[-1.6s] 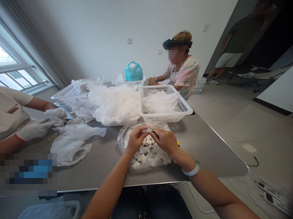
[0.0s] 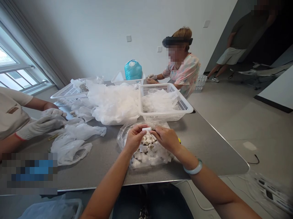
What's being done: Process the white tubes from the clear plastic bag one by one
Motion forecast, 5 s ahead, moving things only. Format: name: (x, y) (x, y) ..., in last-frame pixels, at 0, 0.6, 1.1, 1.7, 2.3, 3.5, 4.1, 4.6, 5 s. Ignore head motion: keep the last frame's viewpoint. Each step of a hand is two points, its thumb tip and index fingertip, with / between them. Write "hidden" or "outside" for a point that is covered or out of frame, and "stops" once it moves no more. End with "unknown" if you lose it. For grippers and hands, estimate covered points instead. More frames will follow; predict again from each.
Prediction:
yellow utility knife: (168, 135) (168, 137) (168, 136) (168, 136) (168, 136) (166, 134) (161, 135) (161, 136) (163, 138)

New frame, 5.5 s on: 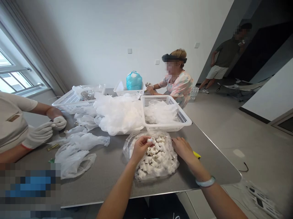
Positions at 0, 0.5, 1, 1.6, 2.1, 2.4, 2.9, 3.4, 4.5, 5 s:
white plastic tube fitting: (150, 141) (150, 142) (151, 141) (151, 143) (143, 120) (148, 114) (168, 131) (169, 137) hidden hidden
small translucent plastic bag: hidden hidden hidden hidden (129, 123) (140, 122) (157, 143) (166, 156) (164, 110) (164, 115)
left hand: (152, 142)/(151, 139) (153, 143)/(150, 140) (150, 139)/(149, 144) (150, 140)/(149, 145) (129, 120)/(130, 120) (141, 112)/(140, 111) (152, 135)/(151, 139) (158, 169)/(147, 163) (158, 108)/(160, 105) (161, 122)/(163, 119)
right hand: (173, 140)/(172, 143) (152, 140)/(152, 145) (152, 144)/(149, 140) (151, 145)/(148, 143) (143, 122)/(140, 119) (148, 123)/(144, 118) (171, 131)/(164, 131) (171, 140)/(164, 138) (168, 106)/(167, 104) (168, 119)/(163, 118)

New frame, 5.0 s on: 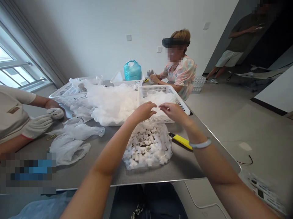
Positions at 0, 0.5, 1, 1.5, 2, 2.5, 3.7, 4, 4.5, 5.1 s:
white plastic tube fitting: hidden (148, 137) (146, 134) (144, 133) (145, 132) (146, 133) (148, 128) (146, 132) stops
left hand: (155, 112)/(156, 109) (149, 147)/(147, 143) (147, 137)/(147, 133) (145, 136)/(145, 132) (146, 135)/(146, 131) (149, 136)/(150, 132) (145, 128)/(147, 125) (147, 135)/(147, 131) (145, 135)/(147, 131) (143, 134)/(146, 132)
right hand: (162, 108)/(157, 108) (154, 135)/(150, 136) (148, 136)/(146, 135) (149, 135)/(149, 137) (150, 137)/(145, 134) (147, 137)/(145, 137) (151, 131)/(151, 129) (148, 136)/(149, 136) (152, 137)/(147, 143) (148, 143)/(142, 148)

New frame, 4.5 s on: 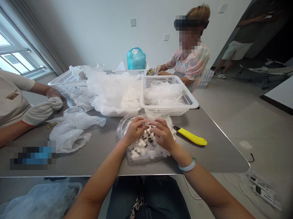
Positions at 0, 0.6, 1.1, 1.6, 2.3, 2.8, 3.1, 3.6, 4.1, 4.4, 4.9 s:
left hand: (148, 126)/(149, 123) (146, 126)/(149, 123) (146, 125)/(144, 122) (151, 132)/(149, 121) (147, 127)/(148, 125) (149, 128)/(146, 125) (149, 129)/(146, 126) (150, 130)/(148, 127) (150, 131)/(147, 121) (149, 128)/(147, 125) (146, 126)/(145, 123)
right hand: (155, 129)/(150, 135) (150, 135)/(144, 140) (157, 123)/(153, 124) (150, 126)/(151, 124) (150, 130)/(145, 130) (150, 127)/(148, 127) (151, 126)/(148, 127) (152, 125)/(148, 128) (151, 126)/(150, 128) (150, 128)/(149, 125) (172, 121)/(168, 119)

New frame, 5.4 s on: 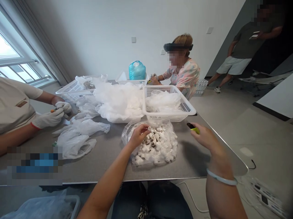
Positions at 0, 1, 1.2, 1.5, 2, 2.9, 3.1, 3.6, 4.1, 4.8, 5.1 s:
yellow utility knife: (198, 130) (171, 128) (171, 128) (171, 127) (169, 128) stops
right hand: (188, 130)/(184, 125) (153, 130)/(156, 132) (152, 130)/(157, 133) stops

